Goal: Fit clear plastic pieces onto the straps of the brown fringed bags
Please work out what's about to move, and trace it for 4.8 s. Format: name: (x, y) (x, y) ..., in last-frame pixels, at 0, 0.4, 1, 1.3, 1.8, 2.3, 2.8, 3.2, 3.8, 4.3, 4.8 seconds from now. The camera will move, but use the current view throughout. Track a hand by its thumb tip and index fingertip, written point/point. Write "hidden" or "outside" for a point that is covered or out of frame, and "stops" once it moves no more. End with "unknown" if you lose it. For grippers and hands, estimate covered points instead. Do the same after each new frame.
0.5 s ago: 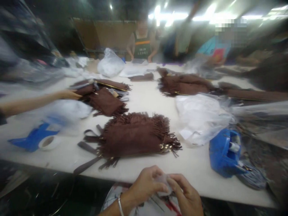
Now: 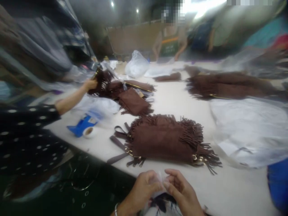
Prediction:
small clear plastic sleeve: (161, 181) (147, 181) (133, 182) (124, 180) (117, 178) (118, 176) (119, 173) (121, 173) (129, 172) (131, 172) (136, 165)
brown zipper pull strap of fringed bag: (134, 163) (134, 163) (134, 163) (134, 163) (133, 165) (130, 172) (129, 173) (129, 173) (134, 170) (136, 171) (138, 167)
left hand: (164, 184)/(161, 186) (149, 178)/(150, 182) (133, 179)/(131, 184) (126, 179)/(123, 182) (117, 178)/(117, 181) (118, 176)/(119, 180) (119, 174)/(120, 178) (120, 174)/(122, 177) (129, 171)/(133, 179) (130, 165)/(134, 173) (135, 157)/(139, 167)
right hand: (167, 182)/(166, 173) (152, 181)/(151, 173) (141, 174)/(141, 171) (137, 166)/(140, 165) (130, 158)/(133, 163) (129, 161)/(130, 166) (129, 161)/(131, 166) (129, 162)/(131, 167) (130, 164)/(133, 169) (140, 156)/(141, 166) (141, 156)/(141, 165)

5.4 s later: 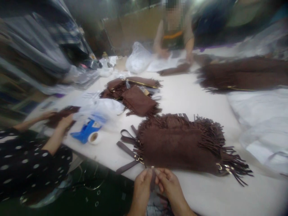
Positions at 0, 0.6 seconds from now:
left hand: (151, 169)/(155, 177) (153, 169)/(152, 170)

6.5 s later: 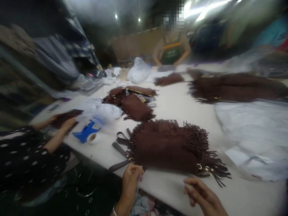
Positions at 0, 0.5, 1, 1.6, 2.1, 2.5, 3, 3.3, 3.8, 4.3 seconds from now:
small clear plastic sleeve: (140, 177) (139, 176) (140, 175) (140, 179) (141, 183) (142, 183) (141, 183) (143, 185) (144, 183) (144, 179)
brown zipper pull strap of fringed bag: (140, 176) (140, 175) (140, 174) (140, 178) (141, 183) (142, 183) (141, 184) (143, 185) (145, 185) (144, 180)
right hand: (191, 189)/(187, 186) (146, 167)/(141, 170) (145, 166)/(142, 170) (148, 166)/(143, 168) (148, 167)/(145, 164) (146, 169)/(145, 174) (142, 178)/(140, 173) (142, 176)/(140, 173) (143, 176)/(140, 173) (143, 179)/(140, 173)

